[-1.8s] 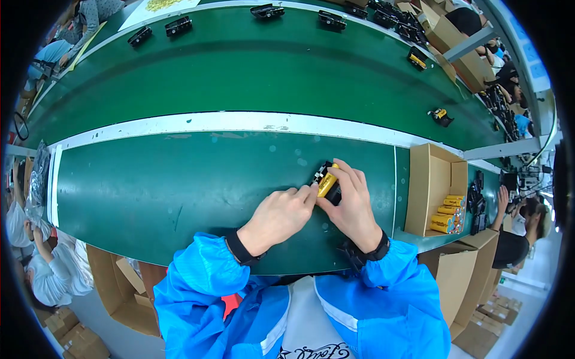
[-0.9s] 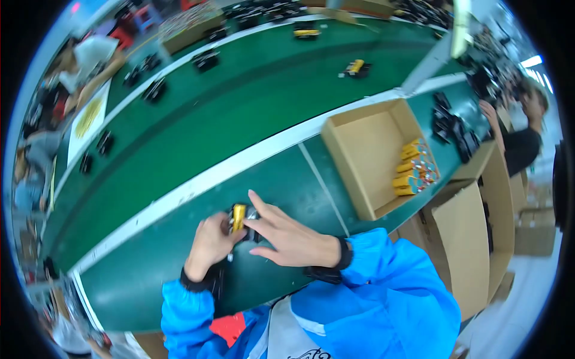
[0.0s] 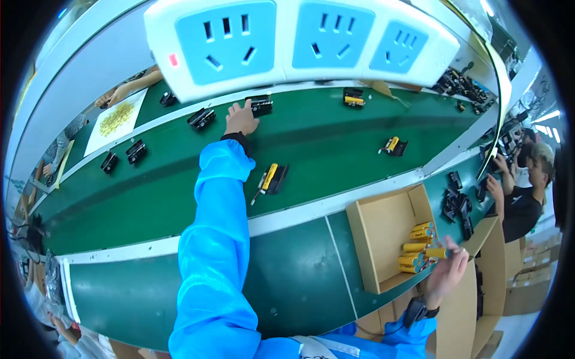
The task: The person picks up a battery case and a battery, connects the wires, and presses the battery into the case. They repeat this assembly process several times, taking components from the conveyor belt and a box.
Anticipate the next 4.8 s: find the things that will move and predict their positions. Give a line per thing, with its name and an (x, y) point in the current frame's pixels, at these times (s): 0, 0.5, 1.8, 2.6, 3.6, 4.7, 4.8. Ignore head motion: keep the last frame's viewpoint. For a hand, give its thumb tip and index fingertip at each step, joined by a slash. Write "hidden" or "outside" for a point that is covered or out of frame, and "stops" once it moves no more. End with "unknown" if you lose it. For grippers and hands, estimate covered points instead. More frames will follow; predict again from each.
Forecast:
black plastic battery case: (260, 106) (238, 123) (242, 278) (256, 268) (254, 267) stops
yellow cylindrical battery: (438, 253) (395, 290) hidden (274, 276) (277, 295) (270, 279) (277, 275)
left hand: (259, 120)/(249, 104) (231, 140)/(231, 123) (260, 303)/(258, 301) (256, 281)/(241, 254) (251, 281)/(239, 258) (247, 276)/(231, 256) (248, 279)/(232, 258)
right hand: (457, 253)/(450, 249) (441, 265)/(427, 264) (268, 304)/(265, 301) (257, 269)/(256, 264) (252, 266)/(252, 265) (276, 291)/(272, 281) (284, 282)/(274, 271)

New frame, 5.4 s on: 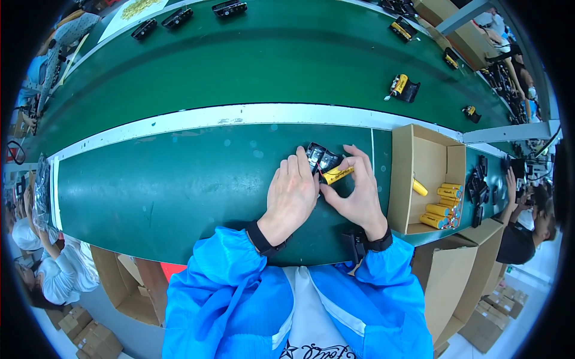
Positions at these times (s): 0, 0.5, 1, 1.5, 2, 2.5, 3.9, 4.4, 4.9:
black plastic battery case: (323, 161) (322, 162) (306, 160) (299, 160) (283, 158) (286, 157) (312, 69) (320, 72) (320, 72)
yellow cylindrical battery: (339, 173) (346, 168) (314, 164) (301, 161) (283, 161) (285, 149) (309, 62) (314, 68) (314, 68)
black plastic battery case: (229, 9) (229, 9) (229, 9) (229, 9) (229, 9) (229, 9) (229, 9) (273, 4) (227, 76)
yellow cylindrical battery: hidden hidden hidden hidden hidden hidden (423, 226) (410, 213) (322, 216)
yellow cylindrical battery: (420, 188) (420, 188) (420, 188) (420, 188) (420, 188) (420, 188) (420, 198) (389, 182) (295, 208)
left hand: (314, 177)/(300, 149) (313, 177)/(300, 148) (294, 184)/(294, 157) (275, 183)/(287, 167) (274, 173)/(278, 156) (278, 165)/(266, 152) (296, 59)/(276, 57) (261, 26)/(255, 14) (208, 101)/(207, 82)
right hand: (332, 180)/(343, 167) (338, 175)/(347, 160) (307, 180)/(310, 161) (296, 178)/(311, 147) (282, 176)/(300, 143) (289, 187)/(298, 160) (419, 228)/(426, 201) (395, 211)/(409, 174) (311, 223)/(320, 188)

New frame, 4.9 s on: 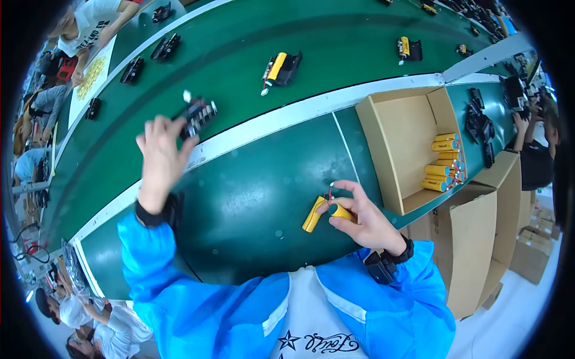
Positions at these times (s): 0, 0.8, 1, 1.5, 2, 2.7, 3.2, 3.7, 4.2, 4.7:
black plastic battery case: (196, 118) (201, 165) (220, 174) (244, 178) (240, 180) (240, 183) (239, 183) (236, 184) (237, 184) (233, 187)
yellow cylindrical battery: (343, 214) hidden hidden hidden (269, 202) (283, 193) (284, 191) (284, 194) (285, 189) (281, 194)
left hand: (189, 141)/(181, 122) (209, 184)/(188, 155) (213, 179)/(209, 156) (244, 181)/(225, 160) (250, 178)/(231, 155) (252, 178)/(236, 159) (253, 178)/(236, 160) (253, 178)/(236, 161) stops
right hand: (334, 224)/(332, 187) (356, 247)/(352, 257) (330, 214)/(322, 220) (279, 171)/(278, 171) (247, 170)/(245, 173) (251, 166)/(249, 167) (253, 164)/(253, 168) (249, 165)/(249, 168) (254, 166)/(253, 171) (250, 171)/(250, 173)

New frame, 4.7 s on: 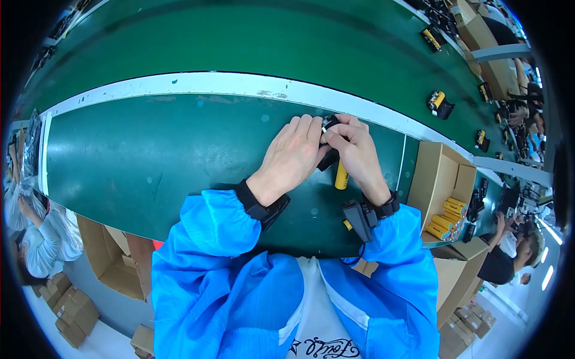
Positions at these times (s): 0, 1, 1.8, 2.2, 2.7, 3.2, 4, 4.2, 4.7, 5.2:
black plastic battery case: (329, 142) (330, 142) (370, 154) (391, 173) (350, 148) (324, 143) (320, 139) (326, 139) (333, 142) (339, 144)
yellow cylindrical battery: (342, 174) (343, 175) (401, 167) (425, 193) (368, 186) (343, 182) (338, 173) (338, 168) (362, 149) (357, 151)
left hand: (321, 148)/(318, 124) (320, 148)/(318, 124) (325, 156)/(320, 139) (330, 166)/(324, 154) (309, 147)/(304, 122) (307, 148)/(304, 123) (306, 148)/(306, 119) (311, 146)/(301, 125) unknown
right hand: (326, 137)/(321, 139) (326, 138)/(321, 138) (363, 153)/(349, 160) (394, 165)/(378, 170) (324, 138)/(321, 139) (311, 140)/(308, 139) (310, 134)/(308, 134) (331, 154)/(334, 144) (351, 148)/(353, 131) (320, 156)/(331, 135)

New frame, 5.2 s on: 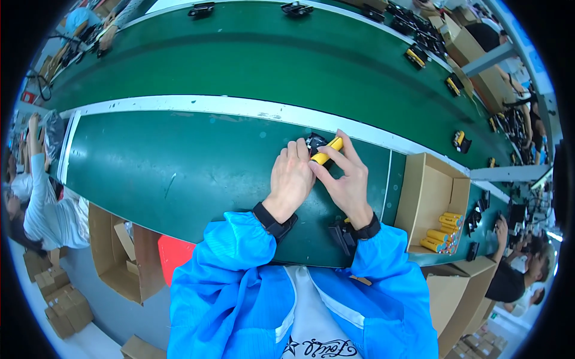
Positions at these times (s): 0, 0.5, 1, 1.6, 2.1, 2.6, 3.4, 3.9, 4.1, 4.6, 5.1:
black plastic battery case: (320, 151) (317, 145) (321, 136) (322, 149) (353, 158) (395, 96) stops
yellow cylindrical battery: (327, 151) (323, 149) (324, 136) (322, 147) (350, 148) (391, 90) stops
yellow cylindrical battery: (347, 220) (347, 220) (347, 220) (347, 220) (347, 220) (377, 215) (373, 176) (326, 206) (295, 235) (327, 218) (329, 212)
black plastic battery case: (296, 10) (296, 10) (296, 10) (296, 10) (296, 10) (296, 10) (302, 158) (293, 159) (293, 159) (298, 158) (306, 155)
left hand: (311, 164)/(301, 145) (292, 175)/(307, 156) (289, 167)/(306, 153) (308, 157)/(303, 139) (319, 158)/(304, 145) (356, 41)/(340, 36) (270, 163)/(287, 146) (310, 214)/(310, 209) (312, 207)/(312, 205) (286, 147)/(265, 132) (299, 163)/(278, 134)
right hand: (314, 168)/(323, 150) (310, 168)/(313, 152) (308, 168)/(322, 146) (302, 167)/(323, 139) (347, 234)/(363, 205) (361, 216)/(368, 207) (363, 171)/(379, 161) (316, 193)/(324, 183) (314, 205)/(304, 204) (327, 192)/(319, 191) (337, 186)/(332, 187)

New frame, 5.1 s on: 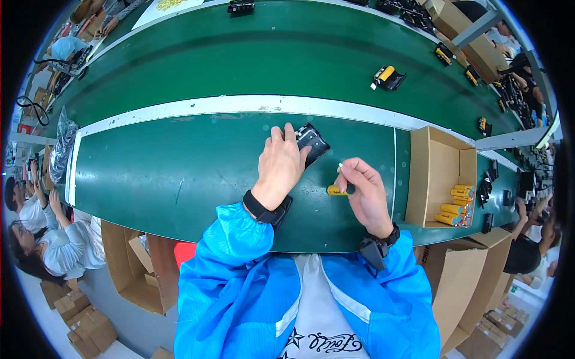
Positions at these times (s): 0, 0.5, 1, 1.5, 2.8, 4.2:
yellow cylindrical battery: (340, 189) hidden hidden hidden (343, 164) (320, 152)
left hand: (305, 152)/(281, 127) (306, 163)/(294, 137) (306, 164)/(297, 142) (303, 165)/(297, 140) (309, 162)/(299, 142) (297, 173)/(303, 156)
right hand: (344, 167)/(340, 169) (315, 154)/(314, 150) (312, 151)/(311, 147) (311, 153)/(310, 146) (326, 158)/(329, 147) (310, 167)/(312, 148)

